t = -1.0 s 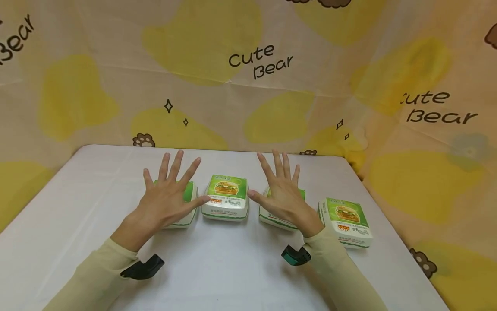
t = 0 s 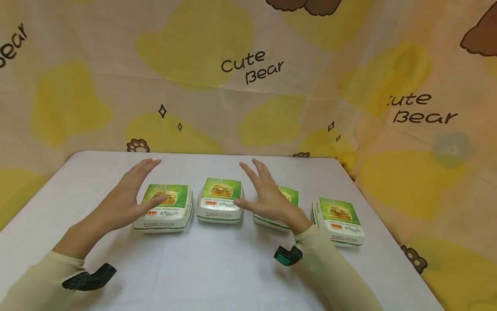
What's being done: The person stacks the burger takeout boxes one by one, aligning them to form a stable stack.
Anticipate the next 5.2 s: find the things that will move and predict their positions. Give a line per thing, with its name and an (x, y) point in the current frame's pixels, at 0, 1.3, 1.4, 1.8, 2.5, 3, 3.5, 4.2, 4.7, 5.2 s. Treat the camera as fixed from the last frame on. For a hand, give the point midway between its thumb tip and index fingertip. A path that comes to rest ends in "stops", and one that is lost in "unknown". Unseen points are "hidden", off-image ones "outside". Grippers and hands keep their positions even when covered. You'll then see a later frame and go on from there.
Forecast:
green and white burger box: (220, 200) (220, 200) (220, 200) (220, 200) (223, 200) (224, 191) (223, 186) (205, 178) (189, 177) (173, 178)
left hand: (159, 180) (145, 200) (145, 200) (142, 203) (148, 202) stops
right hand: (234, 183) (224, 192) (224, 193) (224, 196) (225, 198) (229, 191) (229, 186) (212, 179) (196, 177) (180, 179)

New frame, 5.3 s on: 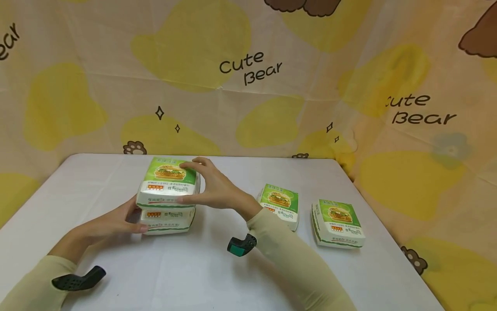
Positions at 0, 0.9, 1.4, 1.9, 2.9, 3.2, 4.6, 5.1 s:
green and white burger box: (169, 182) (162, 192) stops
left hand: (147, 208) (147, 211) (147, 210) (142, 204) (118, 181) (115, 170) (127, 162) (128, 163)
right hand: (175, 184) (166, 189) (166, 189) (171, 187) (198, 182) (210, 184) (261, 192) (272, 201)

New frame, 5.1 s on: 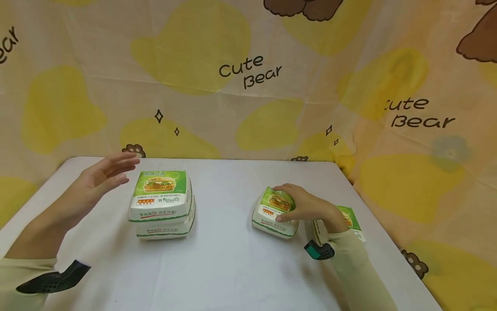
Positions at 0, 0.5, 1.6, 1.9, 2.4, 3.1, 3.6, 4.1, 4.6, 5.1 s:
green and white burger box: (276, 213) (276, 210) (271, 204) (266, 197) (253, 184) (235, 176) (217, 167) (181, 165) (159, 172) (158, 175)
left hand: (127, 167) (130, 177) (142, 188) (144, 190) (143, 189) (144, 189) (144, 188) (144, 189) (144, 193) (144, 197)
right hand: (271, 205) (273, 207) (268, 202) (265, 194) (253, 181) (234, 174) (216, 164) (181, 162) (157, 170) (155, 170)

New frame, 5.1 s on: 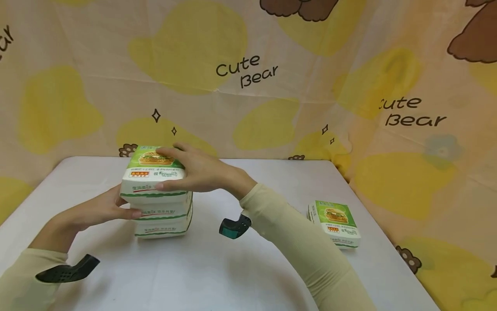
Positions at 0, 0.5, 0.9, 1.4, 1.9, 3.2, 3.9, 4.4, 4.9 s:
left hand: (142, 196) (142, 198) (140, 197) (132, 186) (121, 177) (115, 161) (112, 158) (116, 158) (117, 159)
right hand: (153, 169) (152, 169) (152, 169) (155, 168) (158, 165) (205, 163) (241, 171) (272, 179) (300, 191)

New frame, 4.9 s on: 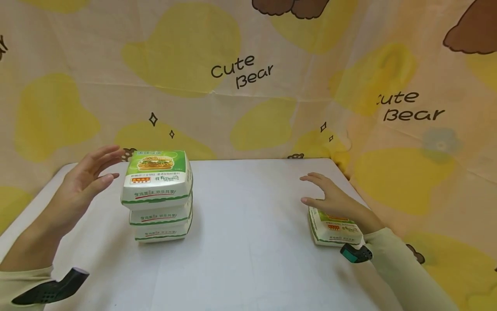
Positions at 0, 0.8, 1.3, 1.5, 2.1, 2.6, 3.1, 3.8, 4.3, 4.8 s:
green and white burger box: (335, 223) (335, 223) (332, 222) (328, 219) (314, 206) (297, 195) (281, 184) (254, 165) (231, 151) (194, 139)
left hand: (112, 163) (112, 163) (119, 166) (121, 168) (127, 173) (127, 174) (128, 175) stops
right hand: (298, 190) (336, 217) (333, 218) (329, 215) (316, 200) (299, 189) (283, 178) (257, 160) (235, 145) (199, 133)

